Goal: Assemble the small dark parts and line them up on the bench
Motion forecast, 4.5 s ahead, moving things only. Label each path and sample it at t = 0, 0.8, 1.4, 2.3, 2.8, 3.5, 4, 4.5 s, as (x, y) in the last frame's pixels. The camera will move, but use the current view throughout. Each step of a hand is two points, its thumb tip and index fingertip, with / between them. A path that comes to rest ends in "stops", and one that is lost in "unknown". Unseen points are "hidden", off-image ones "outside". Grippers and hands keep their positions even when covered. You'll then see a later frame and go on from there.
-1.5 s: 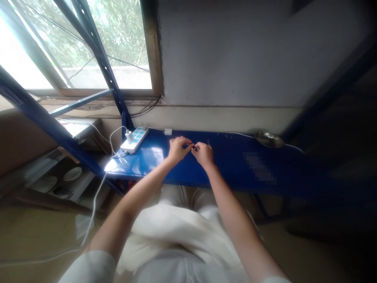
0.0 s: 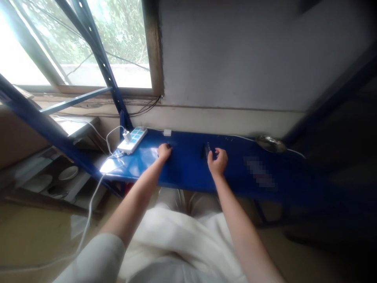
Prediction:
small dark sleeve part: hidden hidden hidden (196, 152) (195, 156) (191, 156) (188, 149) (184, 148)
small silver bolt: hidden hidden hidden hidden hidden (211, 158) (197, 147) (192, 147)
left hand: (171, 148)/(170, 149) (172, 148)/(168, 147) (198, 160)/(203, 150) (195, 152)/(194, 151) (193, 155)/(193, 154) (188, 155)/(188, 155) (185, 150)/(184, 150) (182, 150)/(181, 150)
right hand: (211, 152)/(214, 150) (208, 157)/(211, 157) (207, 159)/(209, 159) (209, 158)/(208, 160) (208, 159)/(209, 159) (211, 160)/(211, 160) (204, 145)/(205, 146) (196, 146)/(197, 147)

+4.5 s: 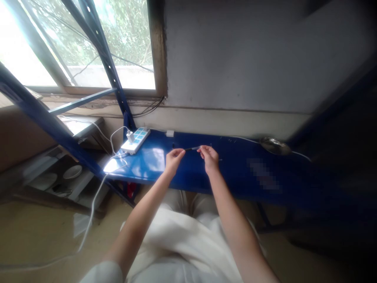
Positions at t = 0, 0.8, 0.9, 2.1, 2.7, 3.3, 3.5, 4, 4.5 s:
small dark sleeve part: (188, 149) (184, 139) (183, 139) (177, 146) stops
small silver bolt: (195, 148) (188, 143) (186, 143) hidden hidden hidden hidden hidden hidden
small silver bolt: hidden (220, 166) (221, 166) (222, 148) (220, 149) stops
left hand: (185, 151)/(184, 151) (184, 138)/(185, 137) (184, 139)/(184, 138) (177, 144)/(178, 144) (177, 145)/(178, 144) (186, 142)/(187, 137) (199, 153)/(205, 144) (203, 158)/(208, 152) (200, 151)/(201, 150)
right hand: (200, 147)/(200, 148) (226, 157)/(225, 156) (226, 159)/(225, 158) (225, 154)/(225, 152) (223, 155)/(223, 153) stops

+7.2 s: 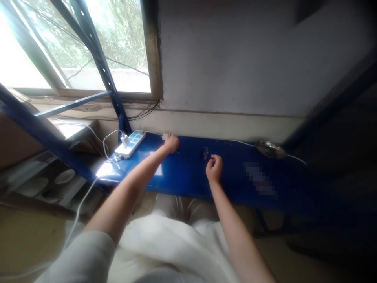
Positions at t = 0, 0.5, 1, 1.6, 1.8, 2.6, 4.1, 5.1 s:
small dark sleeve part: hidden hidden hidden hidden hidden (199, 156) (185, 158) (191, 161)
small silver bolt: hidden hidden hidden hidden hidden (206, 160) (193, 157) (193, 161)
left hand: (177, 147)/(178, 147) (176, 147)/(177, 148) (175, 147)/(177, 148) (176, 149)/(178, 148) (180, 149)/(182, 142) (198, 159)/(199, 158) (184, 159)/(184, 158) (189, 162)/(191, 156)
right hand: (212, 160)/(211, 157) (213, 161)/(211, 157) (213, 161)/(212, 157) (213, 161)/(212, 157) (213, 161)/(212, 157) (208, 164)/(205, 161) (196, 165)/(193, 163) (195, 164)/(192, 164)

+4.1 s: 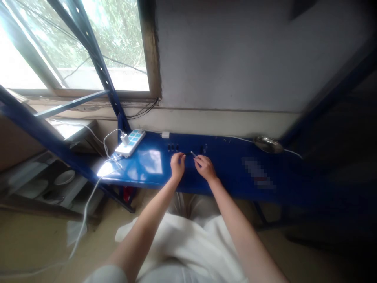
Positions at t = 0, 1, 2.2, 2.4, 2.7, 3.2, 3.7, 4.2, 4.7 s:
small dark sleeve part: (186, 155) (191, 157) (183, 150) (182, 148) stops
left hand: (184, 156)/(184, 155) (189, 159)/(191, 152) (167, 155)/(168, 155) (167, 155)/(168, 155) (166, 155)/(168, 155) (166, 155)/(168, 156) (166, 155)/(168, 156) (166, 155)/(168, 157) (191, 162)/(195, 157)
right hand: (196, 161)/(193, 160) (195, 161)/(192, 161) (183, 152)/(183, 152) (182, 152)/(181, 152) (183, 152)/(181, 151) (183, 154)/(183, 151) (204, 155)/(203, 155) stops

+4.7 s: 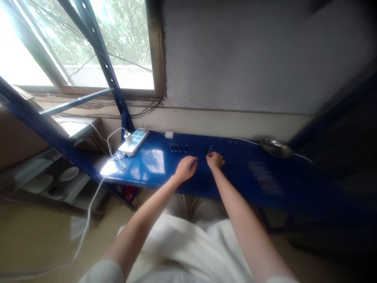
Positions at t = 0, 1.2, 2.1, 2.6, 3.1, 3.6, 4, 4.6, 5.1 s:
small dark sleeve part: (208, 154) (210, 158) (210, 158) (210, 157) (205, 157) (191, 151) stops
left hand: (196, 163)/(199, 159) (207, 149)/(208, 148) (208, 147)/(212, 147) (211, 155)/(212, 155) (199, 156)/(197, 157) (185, 154)/(186, 159) stops
right hand: (209, 155)/(209, 156) (210, 158)/(210, 158) (209, 158)/(209, 159) (208, 158)/(209, 159) (204, 158)/(205, 157) (191, 152)/(191, 152) (190, 152)/(190, 150) (197, 154)/(197, 154) (205, 153)/(208, 152)

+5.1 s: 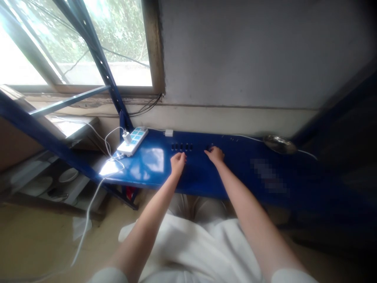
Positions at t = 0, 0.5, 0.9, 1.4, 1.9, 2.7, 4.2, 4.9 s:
small dark sleeve part: (208, 150) (199, 156) (195, 158) (194, 155) (194, 155) (198, 158) (198, 150) (197, 149)
left hand: (184, 153)/(186, 158) (192, 158)/(195, 150) (193, 159)/(195, 155) (188, 156)/(190, 153) (189, 156)/(191, 153) (193, 160)/(198, 158) (190, 156)/(191, 155) (179, 152)/(181, 154)
right hand: (206, 151)/(209, 150) (199, 156)/(199, 157) (196, 158)/(196, 159) (196, 155)/(197, 155) (197, 155)/(197, 156) (199, 157)/(198, 154) (197, 153)/(198, 154) (195, 152)/(199, 147)

